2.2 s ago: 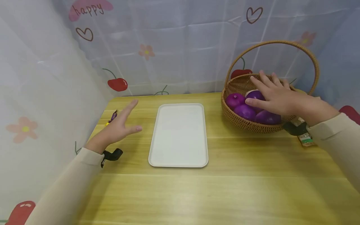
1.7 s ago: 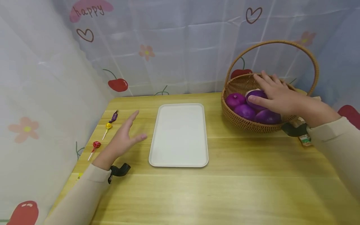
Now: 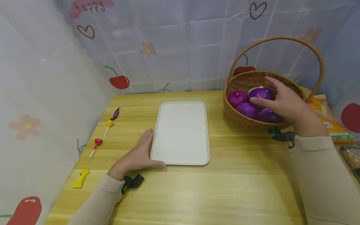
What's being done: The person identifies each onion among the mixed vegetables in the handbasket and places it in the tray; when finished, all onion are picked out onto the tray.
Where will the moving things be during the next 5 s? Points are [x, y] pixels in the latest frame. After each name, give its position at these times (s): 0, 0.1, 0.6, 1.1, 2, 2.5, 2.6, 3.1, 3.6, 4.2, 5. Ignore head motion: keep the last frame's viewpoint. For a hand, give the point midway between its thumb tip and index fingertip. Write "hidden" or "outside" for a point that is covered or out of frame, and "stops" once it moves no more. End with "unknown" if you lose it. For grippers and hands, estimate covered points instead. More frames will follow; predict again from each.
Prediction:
purple onion: [261, 96] [261, 96] [261, 96] [261, 96] [261, 97] [258, 94] [256, 94] [241, 100] [224, 112] [212, 124] [198, 146]
right hand: [260, 87] [260, 88] [261, 90] [260, 92] [259, 92] [254, 90] [252, 90] [237, 99] [221, 112] [209, 125] [195, 147]

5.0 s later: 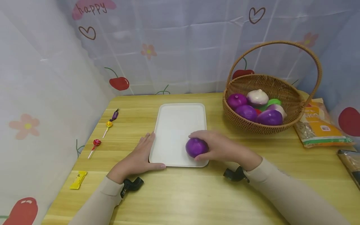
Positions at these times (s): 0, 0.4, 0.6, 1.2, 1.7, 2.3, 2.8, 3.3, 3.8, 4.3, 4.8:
right hand: [194, 148] [192, 152] [192, 153] [195, 149] [197, 142] [215, 119] [246, 98] [268, 88] [272, 88] [270, 92] [268, 94]

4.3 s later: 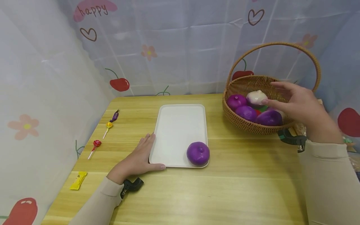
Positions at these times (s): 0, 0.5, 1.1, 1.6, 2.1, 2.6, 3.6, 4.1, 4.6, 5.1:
right hand: [269, 92] [267, 95] [265, 98] [263, 102] [263, 105] [261, 110] [262, 119] [262, 117] [264, 112] [267, 105]

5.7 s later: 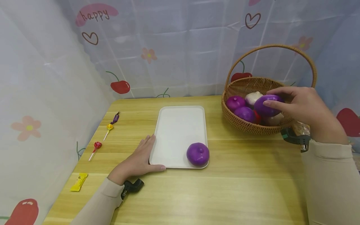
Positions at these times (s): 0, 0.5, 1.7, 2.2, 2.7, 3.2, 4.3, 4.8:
purple onion: [268, 106] [254, 102] [199, 126] [196, 132] [197, 133] stops
right hand: [268, 100] [255, 95] [200, 120] [197, 123] [198, 124] [199, 124] [199, 122] [213, 107]

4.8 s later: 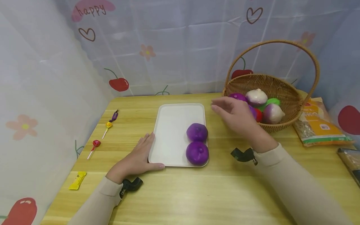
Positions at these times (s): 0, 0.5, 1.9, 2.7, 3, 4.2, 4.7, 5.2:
right hand: [213, 105] [247, 89] [256, 93] [253, 95] [252, 97] [247, 101] [246, 104] [244, 108]

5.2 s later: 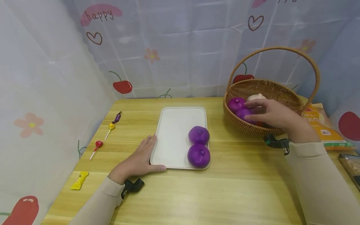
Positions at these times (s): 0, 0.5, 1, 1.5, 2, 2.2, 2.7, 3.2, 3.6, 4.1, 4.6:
purple onion: [245, 116] [245, 115] [245, 114] [245, 115] [245, 114] [245, 113] [246, 109] [246, 103] [239, 99] [208, 104] [196, 113]
right hand: [246, 112] [245, 114] [243, 114] [243, 116] [243, 114] [242, 112] [243, 107] [246, 99] [239, 94] [208, 102] [194, 109]

